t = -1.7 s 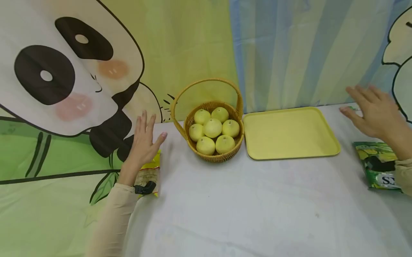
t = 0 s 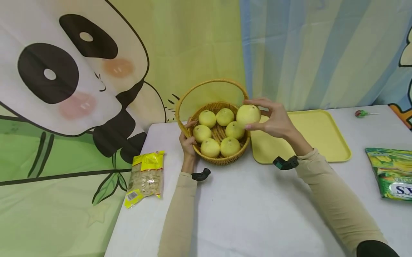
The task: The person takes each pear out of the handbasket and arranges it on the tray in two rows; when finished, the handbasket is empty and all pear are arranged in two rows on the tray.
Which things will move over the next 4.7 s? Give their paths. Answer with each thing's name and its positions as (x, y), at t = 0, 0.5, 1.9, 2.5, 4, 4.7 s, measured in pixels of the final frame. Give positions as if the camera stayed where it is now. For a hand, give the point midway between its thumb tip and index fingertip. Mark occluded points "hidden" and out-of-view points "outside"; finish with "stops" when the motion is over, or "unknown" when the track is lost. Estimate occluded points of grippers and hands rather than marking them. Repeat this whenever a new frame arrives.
yellow-green pear: (248, 116) (265, 113) (259, 118) stops
right hand: (244, 114) (262, 110) (254, 112) (231, 122) (193, 134) (196, 129)

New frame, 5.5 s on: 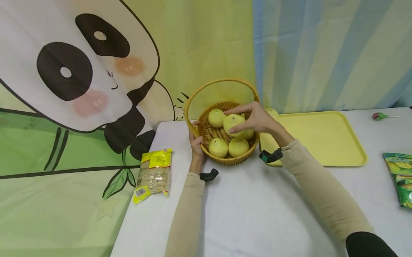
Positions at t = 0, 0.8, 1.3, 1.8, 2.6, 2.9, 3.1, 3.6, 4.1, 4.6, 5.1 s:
yellow-green pear: (234, 125) (286, 111) (291, 116) stops
yellow-green pear: (218, 148) (218, 148) (218, 148) (218, 148) (218, 148) (218, 148) (218, 148) (218, 148) (218, 147) (218, 142) (234, 130)
right hand: (227, 122) (280, 106) (286, 110) (286, 109) (274, 111) (258, 116) (251, 119) (212, 144) (210, 147) (212, 144) (229, 129)

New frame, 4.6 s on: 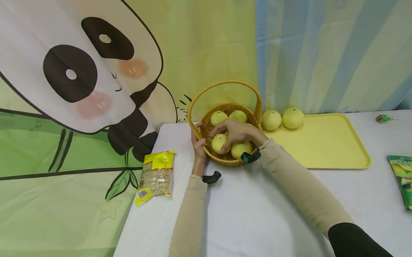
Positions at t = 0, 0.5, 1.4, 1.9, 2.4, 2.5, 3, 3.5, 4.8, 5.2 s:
yellow-green pear: (221, 143) (237, 132) (302, 111) (323, 110) (316, 117) stops
yellow-green pear: (241, 149) (241, 149) (241, 149) (241, 149) (241, 149) (241, 149) (241, 149) (241, 149) (234, 151) (231, 152)
right hand: (215, 145) (231, 131) (302, 105) (324, 104) (315, 113) (315, 113) (314, 106) (291, 110) (226, 151) (224, 154)

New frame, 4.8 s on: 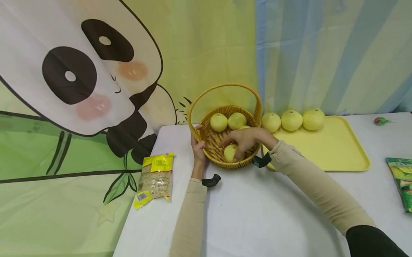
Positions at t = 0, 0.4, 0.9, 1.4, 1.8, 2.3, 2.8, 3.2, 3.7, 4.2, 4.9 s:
yellow-green pear: (234, 153) (231, 153) (233, 151) (239, 144) (263, 133) (308, 117) (345, 116) (347, 120) (342, 121) (340, 121) (346, 120)
right hand: (226, 153) (223, 156) (225, 154) (232, 146) (256, 132) (303, 111) (341, 107) (344, 112) (338, 113) (339, 112) (297, 112)

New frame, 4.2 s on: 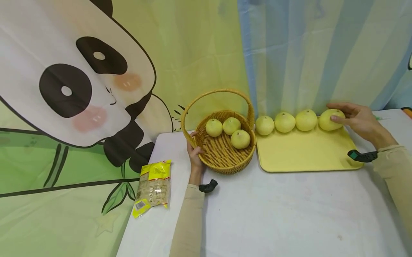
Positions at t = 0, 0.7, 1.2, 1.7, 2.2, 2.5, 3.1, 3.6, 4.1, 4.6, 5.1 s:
yellow-green pear: (240, 139) (240, 139) (240, 139) (238, 139) (238, 141) (236, 141) (234, 141) (246, 141) (267, 135) (271, 138) (268, 144)
right hand: (330, 112) (287, 114) (239, 133) (231, 139) (233, 142) (231, 143) (229, 143) (241, 142) (262, 132) (266, 136) (262, 142)

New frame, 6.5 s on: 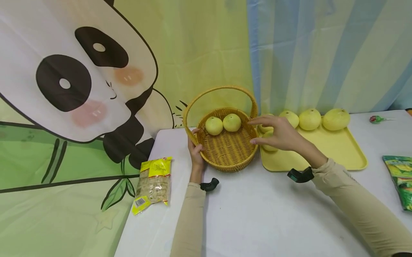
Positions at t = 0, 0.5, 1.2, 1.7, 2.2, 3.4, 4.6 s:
yellow-green pear: (232, 123) (232, 123) (229, 126) (229, 125) (228, 132) (275, 123) (295, 137)
right hand: (250, 133) (223, 123) (223, 124) (222, 125) (221, 130) (271, 120) (292, 135)

